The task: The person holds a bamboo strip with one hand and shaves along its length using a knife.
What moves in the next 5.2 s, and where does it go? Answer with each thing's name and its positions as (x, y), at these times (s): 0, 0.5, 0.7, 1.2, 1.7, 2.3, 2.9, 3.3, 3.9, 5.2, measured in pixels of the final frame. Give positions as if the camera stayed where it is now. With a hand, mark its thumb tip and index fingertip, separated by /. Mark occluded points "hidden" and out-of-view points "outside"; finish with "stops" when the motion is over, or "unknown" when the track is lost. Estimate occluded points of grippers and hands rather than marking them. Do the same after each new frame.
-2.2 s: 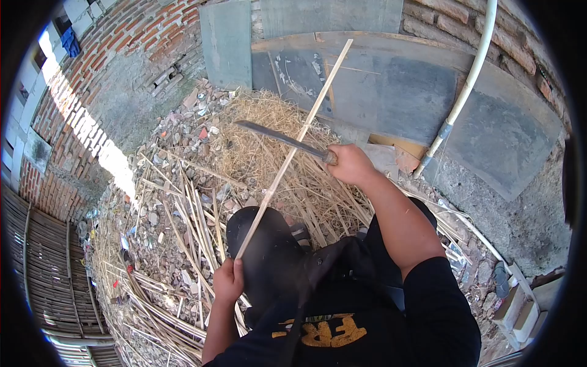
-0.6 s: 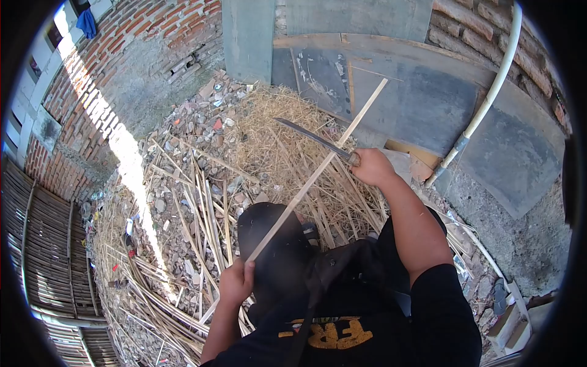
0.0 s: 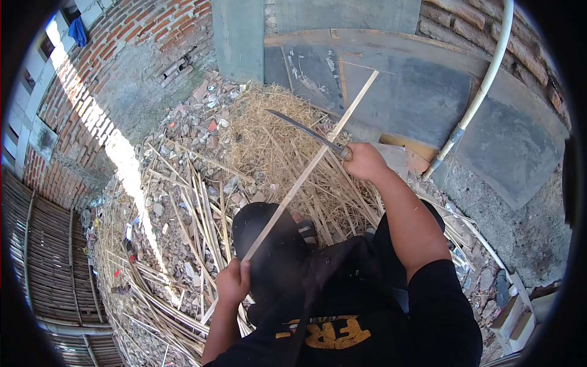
long thin bamboo strip: (299, 183) (300, 180) (301, 178) (302, 176) (303, 170) (299, 164) (298, 165) stops
long knife with wooden handle: (311, 133) (312, 126) (308, 131) (327, 110) (288, 179) (288, 162) (316, 119) (288, 165) (296, 143) (312, 124)
right hand: (347, 163)/(347, 151) (345, 159)/(346, 148) (346, 164)/(346, 153) (355, 147)/(356, 136) (343, 180)/(340, 170) (340, 179)/(337, 168) (347, 158)/(350, 144) (343, 175)/(338, 164) (339, 168)/(338, 159) (352, 159)/(351, 145)

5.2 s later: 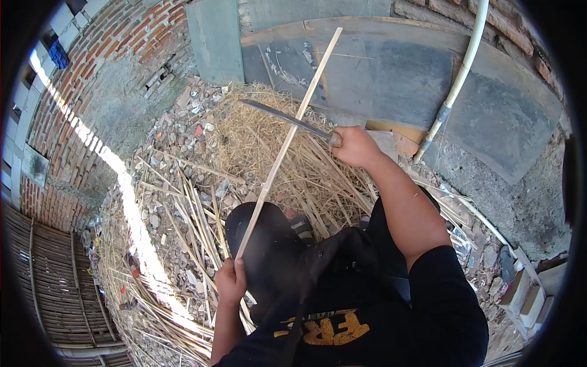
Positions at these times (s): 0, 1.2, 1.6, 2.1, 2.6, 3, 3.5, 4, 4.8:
long thin bamboo strip: (278, 161) (284, 172) (283, 178) (275, 175) (269, 168) (280, 174) (275, 167) (283, 175) (285, 170)
long knife with wooden handle: (291, 119) (268, 170) (282, 140) (266, 158) (251, 184) (261, 182) (258, 175) (285, 132) (257, 190)
right hand: (335, 150)/(333, 136) (321, 180)/(316, 169) (326, 164)/(322, 155) (316, 176)/(313, 171) (307, 190)/(304, 184) (309, 187)/(308, 179) (312, 185)/(307, 176) (327, 157)/(324, 145) (313, 184)/(309, 177)

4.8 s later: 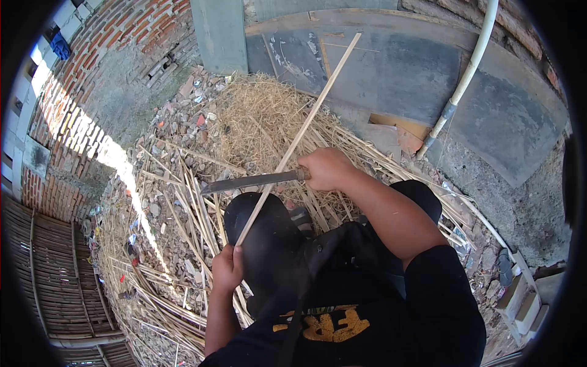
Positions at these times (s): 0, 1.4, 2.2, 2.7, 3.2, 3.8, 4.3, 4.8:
long thin bamboo strip: (285, 161) (279, 157) (278, 160) (281, 159) (277, 153) (276, 156) (278, 152) (277, 151)
long knife with wooden handle: (256, 181) (251, 176) (282, 116) (256, 181) (259, 161) (266, 152) stops
right hand: (313, 176)/(310, 169) (308, 180)/(305, 174) (321, 148)/(320, 141) (314, 179)/(306, 168) (317, 174)/(310, 165) (318, 167)/(315, 159) stops

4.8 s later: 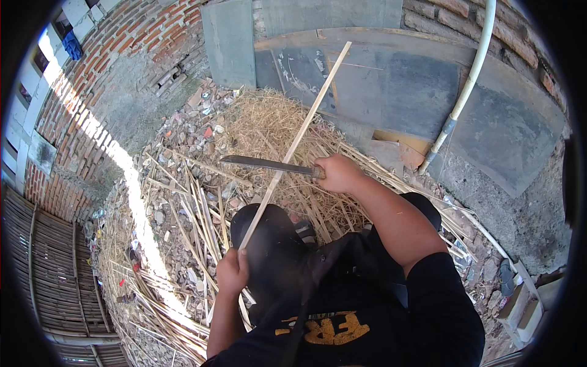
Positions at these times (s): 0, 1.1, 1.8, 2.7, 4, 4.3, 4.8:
long thin bamboo strip: (284, 164) (285, 168) (283, 178) (284, 183) (286, 176) (284, 172) (287, 178)
long knife with wooden handle: (272, 165) (263, 197) (273, 177) (289, 150) (281, 151) (268, 182) (269, 184)
right hand: (322, 180)/(319, 173) (318, 195)/(314, 186) (322, 186)/(318, 179) (327, 174)/(325, 168) (326, 175)/(325, 169) (318, 192)/(317, 189) (321, 191)/(319, 187)

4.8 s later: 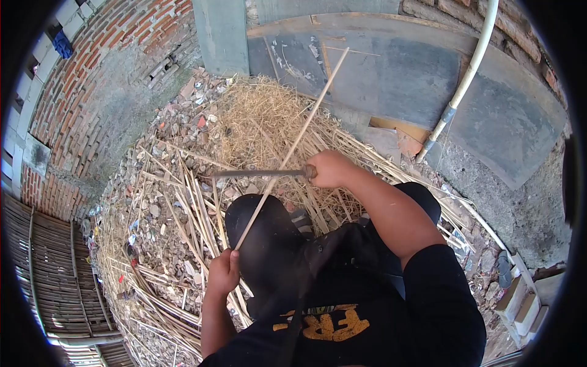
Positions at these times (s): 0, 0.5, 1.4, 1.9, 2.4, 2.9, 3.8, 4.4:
long knife with wooden handle: (263, 173) (266, 164) (256, 197) (261, 178) (259, 170) (274, 147) (279, 144) (271, 156)
right hand: (317, 181)/(314, 177) (318, 179)/(316, 175) (311, 189)/(308, 183) (317, 181)/(313, 174) (316, 181)/(310, 177) (323, 169)/(320, 162) (325, 163)/(322, 154) (322, 169)/(318, 164)

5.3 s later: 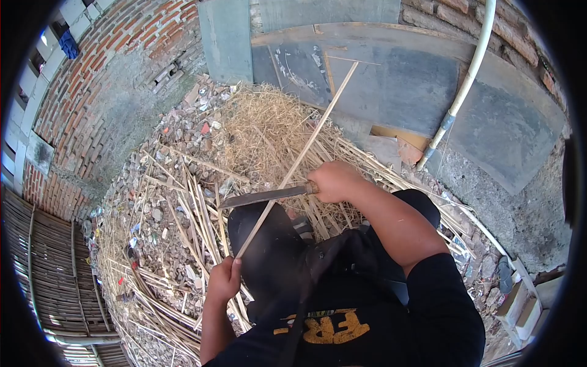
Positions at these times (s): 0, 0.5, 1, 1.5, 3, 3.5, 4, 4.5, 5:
long thin bamboo strip: (287, 177) (286, 173) (287, 181) (283, 175) (280, 172) stops
long knife with wooden handle: (268, 195) (267, 174) (288, 143) (268, 172) (265, 172) (257, 182) (264, 181) (266, 173) (272, 173)
right hand: (325, 194)/(317, 185) (321, 185)/(318, 180) (329, 167)/(326, 159) (315, 185)/(315, 179) (314, 185)/(313, 180) (313, 190)/(309, 180) (316, 187)/(313, 179) (319, 183)/(317, 177) (323, 177)/(320, 170)

